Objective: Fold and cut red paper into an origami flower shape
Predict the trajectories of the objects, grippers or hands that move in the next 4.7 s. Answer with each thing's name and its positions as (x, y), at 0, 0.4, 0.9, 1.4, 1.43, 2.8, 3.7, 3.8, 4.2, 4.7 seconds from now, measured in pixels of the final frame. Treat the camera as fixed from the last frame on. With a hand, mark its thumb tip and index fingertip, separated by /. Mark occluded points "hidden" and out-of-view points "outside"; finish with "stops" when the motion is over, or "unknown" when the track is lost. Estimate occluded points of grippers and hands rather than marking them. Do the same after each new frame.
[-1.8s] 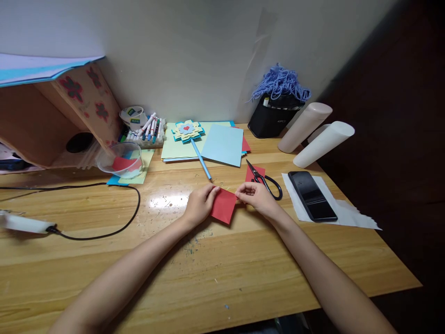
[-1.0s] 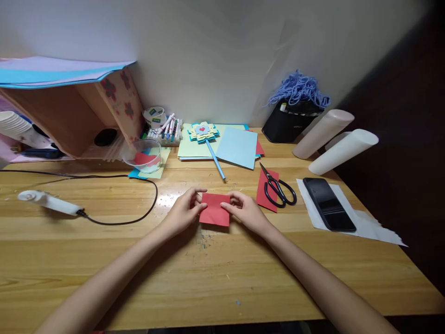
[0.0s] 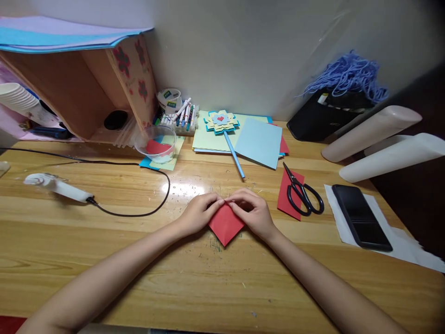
left hand: (224, 201)/(224, 210) (223, 201)/(225, 210) (223, 204)/(225, 211) (226, 206)/(227, 209) (226, 206)/(227, 209) (225, 210)/(224, 215) stops
right hand: (231, 203)/(226, 202) (234, 210)/(223, 205) (229, 204)/(227, 203) (228, 203)/(231, 205) (229, 203)/(232, 204) (226, 211)/(230, 212) stops

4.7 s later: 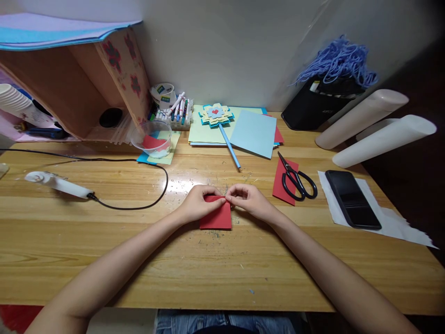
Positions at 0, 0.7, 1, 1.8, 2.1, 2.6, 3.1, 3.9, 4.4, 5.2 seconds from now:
red origami paper: (216, 213) (217, 211) (218, 210) (216, 207) (217, 209) (227, 196) (226, 194) (225, 193) (238, 179) (226, 188)
left hand: (224, 200)/(223, 204) (223, 198)/(223, 201) (223, 198)/(222, 198) (216, 187)/(218, 189) (220, 191)/(221, 190) (217, 186)/(218, 175) (210, 181)/(217, 188) (209, 182)/(219, 186) (216, 191)/(218, 169) (208, 180)/(211, 175)
right hand: (225, 198)/(228, 200) (225, 198)/(228, 199) (225, 196)/(229, 198) (224, 200)/(225, 201) (224, 204)/(225, 206) (233, 183)/(238, 193) (233, 193)/(245, 195) (232, 195)/(232, 189) (245, 182)/(248, 184) (248, 191)/(237, 181)

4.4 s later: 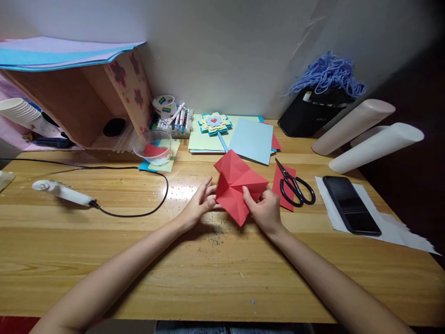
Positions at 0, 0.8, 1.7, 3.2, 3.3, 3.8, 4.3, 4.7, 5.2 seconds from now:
red origami paper: (236, 186) (225, 195) (230, 196) (232, 184) (231, 185) (232, 186) (238, 189) (239, 198) (235, 201)
left hand: (215, 198)/(218, 177) (207, 187)/(211, 182) (228, 205)/(231, 186) (221, 191)/(209, 174) (219, 187)/(218, 184) (227, 201)/(227, 174) (228, 204)/(235, 182) (229, 206)/(236, 194) (226, 204)/(229, 203)
right hand: (243, 189)/(247, 190) (246, 197)/(236, 188) (232, 204)/(228, 188) (244, 189)/(243, 179) (243, 190)/(242, 180) (236, 197)/(234, 184) (233, 205)/(229, 190) (234, 205)/(229, 195) (233, 201)/(228, 199)

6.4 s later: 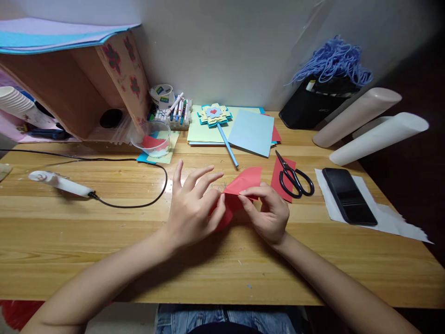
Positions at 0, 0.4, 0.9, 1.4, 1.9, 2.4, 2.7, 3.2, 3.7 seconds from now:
red origami paper: (235, 191) (231, 191) (228, 190) (227, 222) (220, 184) (219, 182) (226, 185) (248, 182) (248, 196)
left hand: (221, 197)/(221, 201) (218, 195)/(224, 197) (219, 193)/(217, 200) (220, 188)/(216, 168) (215, 176)/(213, 169) (225, 193)/(214, 157) (226, 192)/(231, 183) (248, 186)/(254, 189) (250, 195)/(255, 195)
right hand: (241, 198)/(242, 195) (239, 200)/(238, 196) (240, 197)/(247, 197) (245, 184)/(247, 185) (254, 171)/(237, 169) (239, 187)/(239, 180) (237, 188)/(238, 185) (258, 184)/(257, 181) (259, 194)/(260, 190)

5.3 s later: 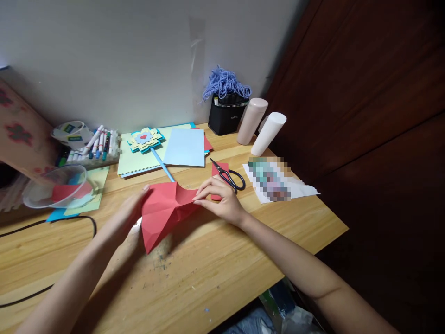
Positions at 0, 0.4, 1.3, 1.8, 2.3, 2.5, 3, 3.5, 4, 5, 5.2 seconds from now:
red origami paper: (167, 210) (162, 220) (165, 238) (168, 239) (179, 194) (177, 195) (175, 210) (167, 206) (168, 210) stops
left hand: (153, 188)/(161, 192) (167, 202)/(168, 202) (184, 213)/(180, 203) (184, 212)/(182, 203) (141, 187)/(172, 189) (150, 204)/(170, 192) (173, 209)/(183, 203) (172, 211)/(179, 201) (171, 210)/(176, 202) (173, 213)/(176, 202) (165, 206)/(174, 202)
right hand: (196, 202)/(195, 201) (192, 214)/(192, 214) (191, 231)/(190, 227) (191, 228)/(192, 224) (203, 195)/(205, 194) (201, 202)/(203, 201) (194, 215)/(195, 215) (195, 210)/(196, 209) (194, 210)/(193, 203) (198, 215)/(196, 210) (198, 219)/(193, 217)

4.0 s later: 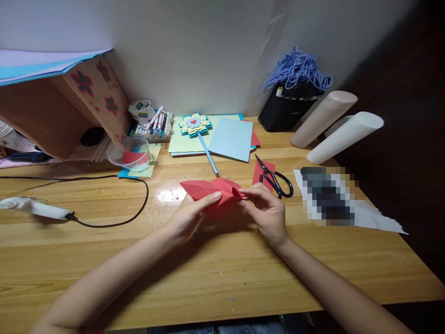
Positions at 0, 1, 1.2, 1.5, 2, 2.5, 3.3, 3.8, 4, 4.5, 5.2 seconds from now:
red origami paper: (214, 193) (213, 191) (213, 194) (213, 194) (214, 198) (218, 220) (232, 209) (232, 200) (236, 214) (238, 222) (237, 221)
left hand: (220, 193)/(223, 187) (222, 197)/(224, 187) (215, 188)/(222, 187) (221, 197)/(224, 195) (226, 202)/(223, 199) (220, 203)/(227, 189) (217, 197)/(213, 202) (220, 202)/(215, 208) (228, 209)/(221, 188) (230, 210)/(233, 194) (230, 240)/(232, 184)
right hand: (239, 201)/(240, 193) (242, 206)/(245, 201) (241, 210)/(241, 207) (240, 211)/(236, 209) (240, 212)/(236, 211) (243, 203)/(245, 202) (228, 231)/(239, 201) (243, 207)/(236, 196) (247, 212)/(240, 199) (248, 213)/(242, 200) (248, 206)/(245, 204)

